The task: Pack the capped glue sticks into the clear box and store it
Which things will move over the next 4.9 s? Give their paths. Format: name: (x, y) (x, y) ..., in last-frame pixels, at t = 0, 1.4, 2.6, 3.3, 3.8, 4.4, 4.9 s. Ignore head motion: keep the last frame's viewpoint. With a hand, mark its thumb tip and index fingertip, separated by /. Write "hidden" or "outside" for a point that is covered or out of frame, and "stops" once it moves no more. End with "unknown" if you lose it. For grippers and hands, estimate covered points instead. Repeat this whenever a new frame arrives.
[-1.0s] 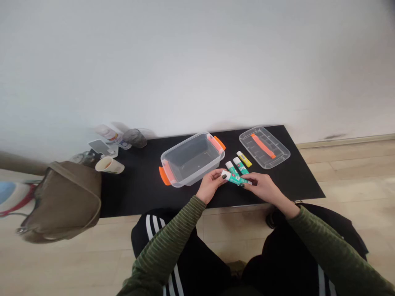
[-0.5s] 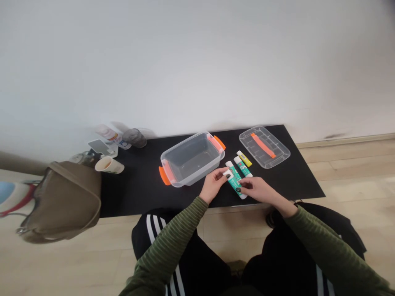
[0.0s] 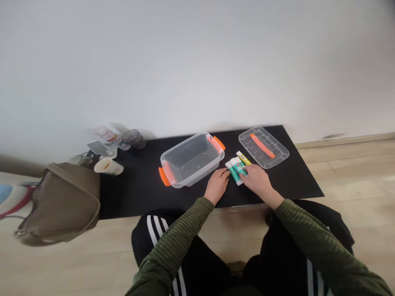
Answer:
yellow glue stick: (244, 159) (244, 158) (235, 175) (229, 187) (227, 183) (185, 189) (181, 198)
clear box with orange latches: (192, 160) (192, 160) (192, 160) (192, 160) (194, 160) (200, 181) (200, 182)
left hand: (227, 179)/(232, 173) (226, 173)/(223, 170) (225, 175)/(225, 169) (226, 184)/(228, 175) (168, 164)/(168, 162) (172, 192)/(169, 182) (174, 193)/(170, 183)
right hand: (242, 174)/(244, 172) (249, 163)/(250, 164) (243, 180)/(238, 175) (232, 196)/(230, 193) (231, 192)/(229, 189) (186, 194)/(190, 185) (183, 186)/(186, 176)

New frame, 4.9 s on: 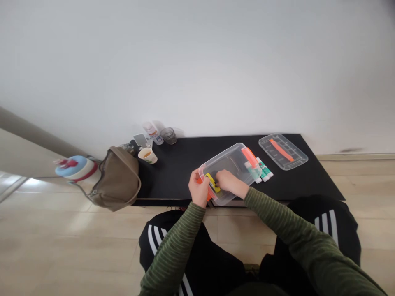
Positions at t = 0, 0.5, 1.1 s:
right hand: (214, 174)/(215, 167) (269, 162)/(268, 160) (264, 167)/(266, 166)

